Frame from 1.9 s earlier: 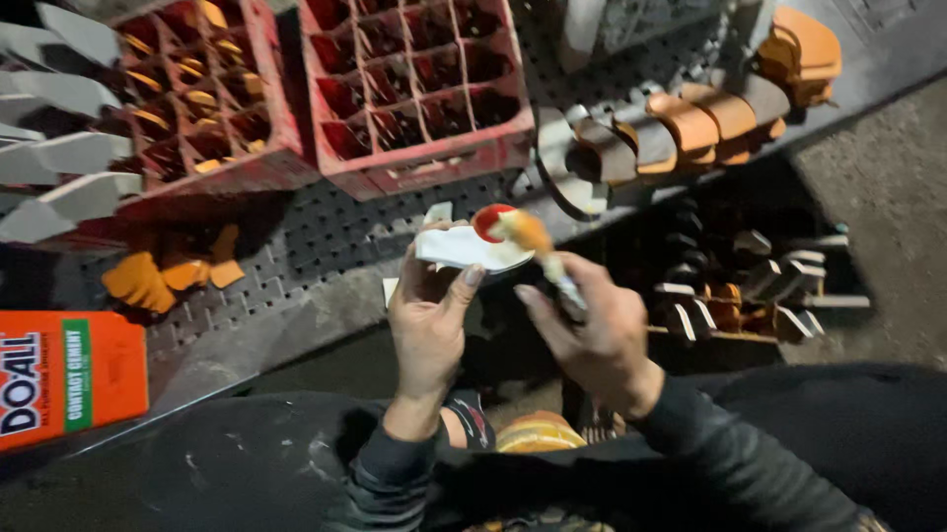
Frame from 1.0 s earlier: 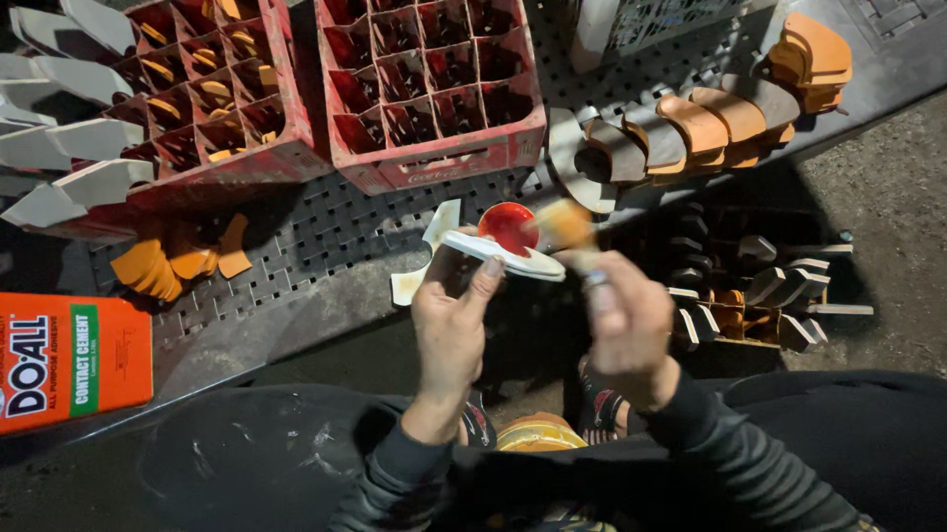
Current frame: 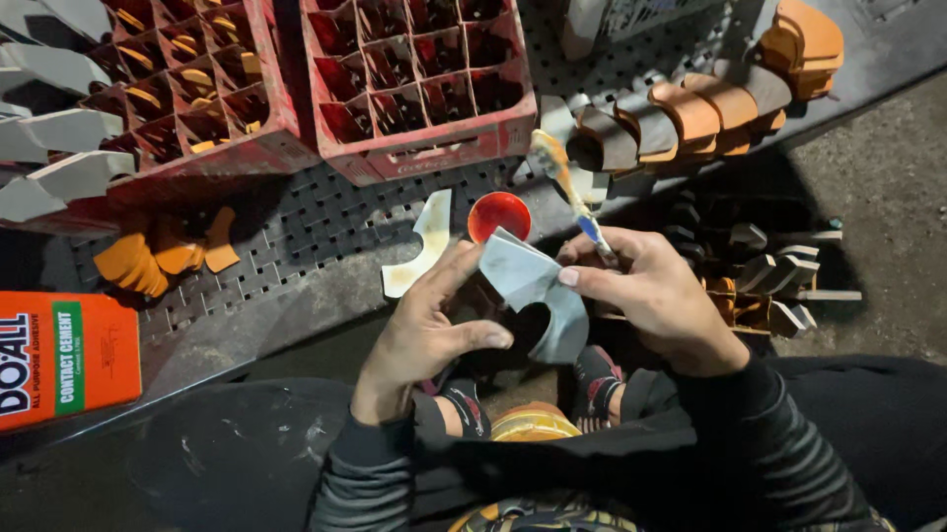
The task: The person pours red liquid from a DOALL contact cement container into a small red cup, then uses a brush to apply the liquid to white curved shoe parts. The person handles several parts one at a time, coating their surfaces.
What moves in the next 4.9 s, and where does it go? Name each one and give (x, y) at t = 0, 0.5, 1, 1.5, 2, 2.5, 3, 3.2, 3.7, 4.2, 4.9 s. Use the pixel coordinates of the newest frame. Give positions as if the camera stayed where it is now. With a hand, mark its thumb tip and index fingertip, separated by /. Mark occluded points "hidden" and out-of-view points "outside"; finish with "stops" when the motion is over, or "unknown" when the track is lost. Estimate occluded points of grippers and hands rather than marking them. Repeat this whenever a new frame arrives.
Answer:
stack of white curved shoe parts: (536, 285) (528, 302) (311, 223) (315, 226) (357, 216) (376, 209) (383, 209) (395, 209) (397, 212) (420, 229) (411, 226)
glue-covered blue and white toothbrush: (580, 211) (553, 230) (553, 218) (547, 220) (573, 220) (567, 234) (568, 230) (568, 233) (582, 194) (515, 246) (529, 252)
left hand: (507, 338)/(495, 243) (498, 325)/(514, 270) (303, 276)/(260, 229) (315, 287)/(265, 235) (350, 272)/(307, 220) (369, 263)/(321, 213) (372, 264)/(329, 215) (380, 263)/(337, 218) (395, 260)/(350, 214) (429, 276)/(385, 237) (413, 279)/(367, 238)
right hand: (564, 280)/(560, 267) (548, 286)/(536, 277) (580, 232)/(593, 227) (576, 228)/(589, 218) (603, 238)/(600, 245) (593, 247)/(587, 248) (597, 254)/(594, 250) (598, 251)/(588, 258) (614, 225)/(605, 226) (524, 269)/(534, 260) (540, 280)/(550, 271)

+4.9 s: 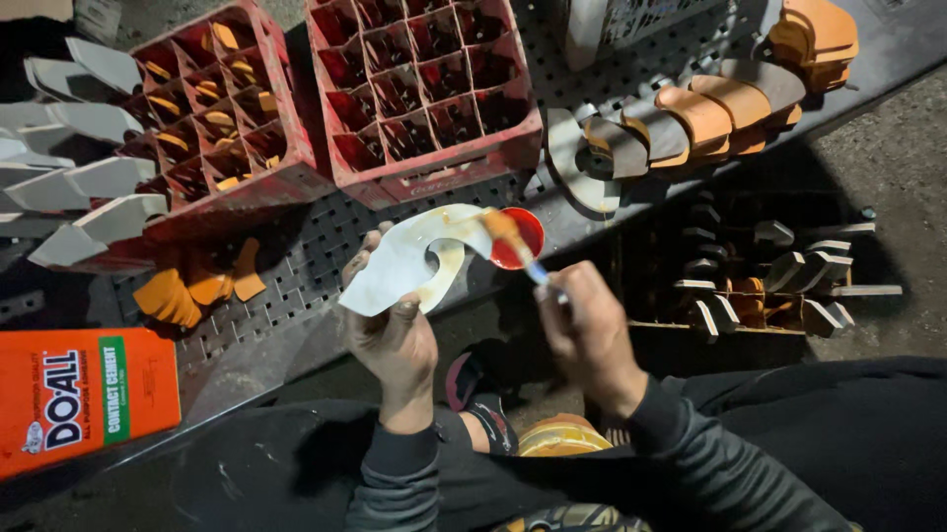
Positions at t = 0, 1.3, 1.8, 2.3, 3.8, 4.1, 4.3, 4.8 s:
stack of white curved shoe parts: (410, 244) (396, 247) (410, 247) (441, 248) (487, 157) (492, 158) (488, 150) (462, 163)
glue-covered blue and white toothbrush: (530, 263) (542, 266) (525, 271) (505, 269) (610, 217) (620, 221) (615, 216) (612, 214)
left hand: (415, 296)/(368, 258) (392, 302)/(346, 254) (407, 300)/(365, 253) (438, 299)/(402, 256) (447, 178)/(447, 130) (456, 179)/(458, 136) (449, 176)/(451, 132) (417, 183)/(420, 139)
right hand: (542, 291)/(552, 282) (552, 299)/(558, 287) (543, 293)/(551, 285) (519, 300)/(526, 290) (629, 237)/(632, 231) (638, 249)/(637, 246) (637, 251)/(637, 241) (624, 249)/(630, 235)

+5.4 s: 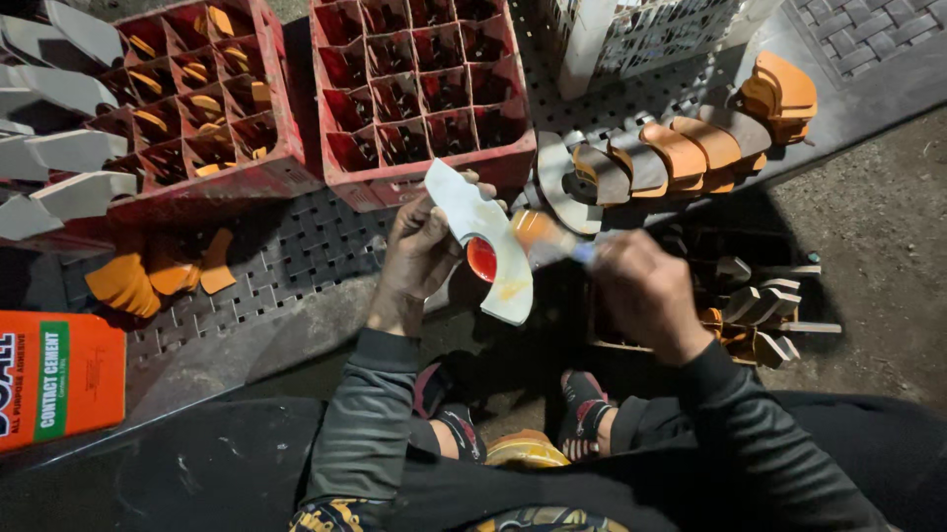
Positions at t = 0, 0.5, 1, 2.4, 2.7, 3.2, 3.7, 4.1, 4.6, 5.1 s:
stack of white curved shoe parts: (485, 225) (498, 232) (554, 246) (540, 290) (537, 294) (522, 305) (357, 250) (362, 264) (398, 269) (406, 266)
glue-covered blue and white toothbrush: (571, 247) (619, 223) (608, 239) (619, 202) (608, 201) (578, 216) (544, 229) (520, 249) (551, 235) (541, 242)
left hand: (437, 212)/(470, 179) (460, 222)/(484, 185) (544, 253)/(546, 203) (510, 297)/(535, 294) (510, 314)/(539, 306) (498, 332)/(529, 323) (384, 297)/(388, 273) (376, 299)/(384, 279) (390, 301)/(417, 285) (395, 301)/(423, 284)
right hand: (596, 268)/(600, 260) (626, 242)/(635, 234) (577, 275)/(587, 242) (599, 252)/(596, 243) (591, 248)/(587, 244) (566, 257)/(561, 253) (572, 245)/(580, 236) (542, 258)/(548, 253) (573, 248)/(584, 238) (572, 256)/(572, 249)

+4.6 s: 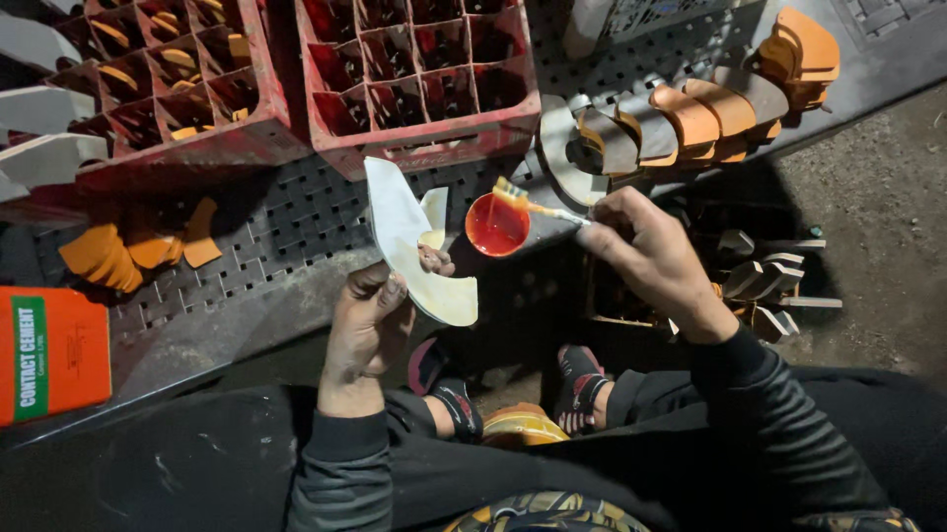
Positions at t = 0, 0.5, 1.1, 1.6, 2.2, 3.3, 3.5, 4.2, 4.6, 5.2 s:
stack of white curved shoe parts: (404, 248) (412, 245) (421, 249) (431, 255) (453, 262) (467, 269) (459, 267) (444, 258) (447, 262) (460, 265)
glue-covered blue and white toothbrush: (562, 214) (552, 222) (596, 168) (572, 196) (512, 255) (517, 248) (557, 208) (533, 245) (546, 235) (524, 243)
left hand: (395, 282)/(424, 265) (401, 283)/(430, 264) (411, 279)/(443, 264) (417, 283)/(451, 270) (428, 290)/(464, 281) (441, 291)/(477, 291) (435, 288)/(471, 289) (420, 281)/(453, 281) (422, 284)/(459, 281) (432, 286)/(471, 287)
right hand: (586, 229)/(597, 219) (584, 237)/(584, 229) (621, 200)/(630, 190) (605, 214)/(604, 212) (545, 267)/(546, 252) (549, 252)/(559, 251) (569, 230)/(578, 225) (552, 263)/(558, 254) (554, 258)/(561, 254) (540, 262)/(552, 259)

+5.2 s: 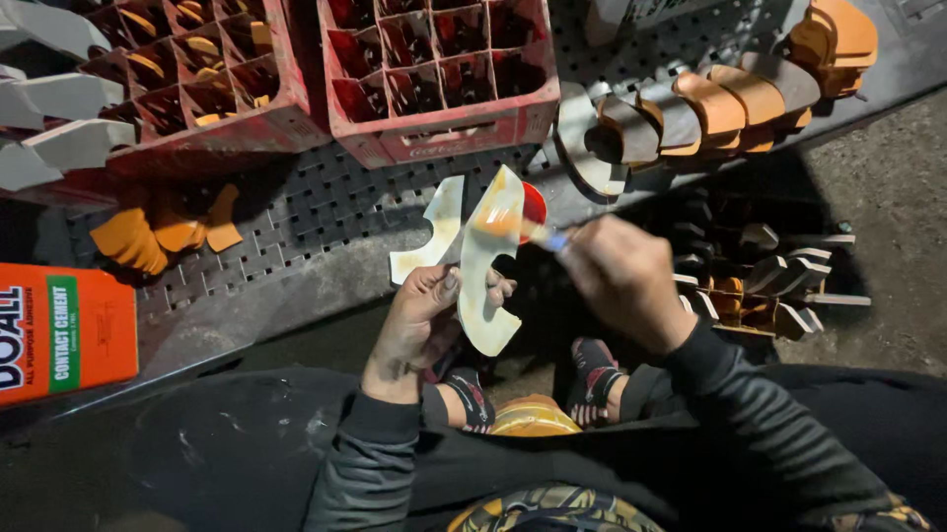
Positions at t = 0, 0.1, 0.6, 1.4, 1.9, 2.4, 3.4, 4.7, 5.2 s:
stack of white curved shoe parts: (479, 257) (478, 260) (481, 263) (475, 260) (480, 266) (476, 210) (524, 284) (430, 235) (434, 235)
glue-covered blue and white toothbrush: (545, 236) (547, 238) (553, 238) (539, 258) (535, 257) (584, 220) (563, 239) (558, 222) (573, 214)
left hand: (451, 278)/(489, 280) (449, 280)/(488, 281) (452, 289)/(490, 288) (446, 285)/(486, 283) (452, 284)/(491, 282) (486, 274)/(469, 256) (500, 303)/(507, 297) (444, 256)/(448, 238) (445, 256)/(456, 242)
right hand: (560, 257)/(572, 254) (561, 257)/(575, 255) (582, 243)/(593, 243) (573, 253)/(582, 249) (560, 261)/(571, 256) (561, 258)/(564, 247) (548, 283)/(547, 280) (582, 242)/(587, 235) (595, 223)/(618, 210)

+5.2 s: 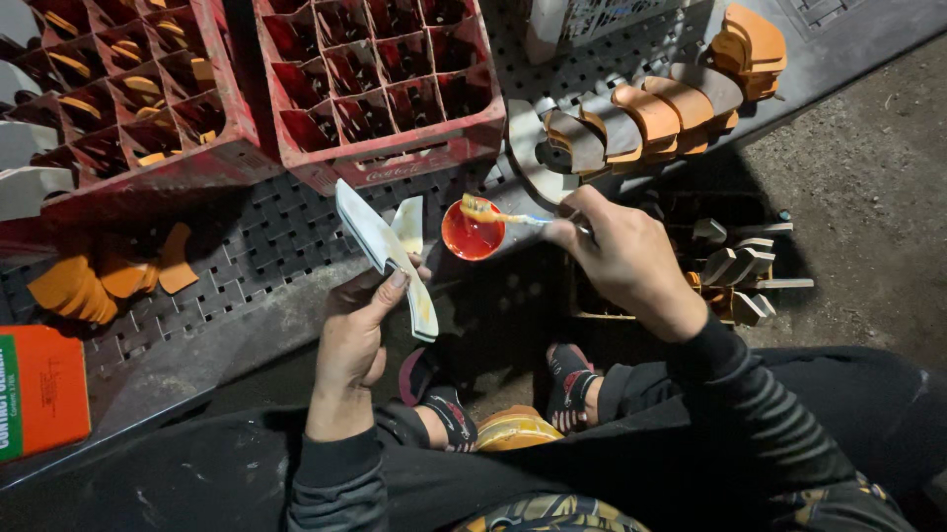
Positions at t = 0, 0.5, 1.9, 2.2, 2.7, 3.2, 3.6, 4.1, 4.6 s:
stack of white curved shoe parts: (389, 254) (391, 258) (353, 250) (336, 250) (346, 250) (350, 249) (354, 252) (345, 261) (335, 274)
glue-covered blue and white toothbrush: (525, 220) (534, 200) (541, 185) (548, 173) (569, 131) (665, 15) (543, 171) (533, 202) (540, 201)
left hand: (403, 274)/(413, 258) (402, 278)/(421, 264) (353, 269)/(387, 257) (332, 272)/(362, 253) (341, 273)/(368, 253) (346, 273)/(375, 256) (352, 276)/(390, 267) (341, 287)/(385, 278) (338, 304)/(367, 278)
right hand: (547, 227)/(569, 212) (567, 210)/(574, 209) (573, 202)/(580, 199) (571, 206)/(580, 197) (603, 154)/(626, 150) (729, 64)/(703, 98) (600, 181)/(606, 178) (565, 205)/(568, 208) (563, 218)/(570, 221)

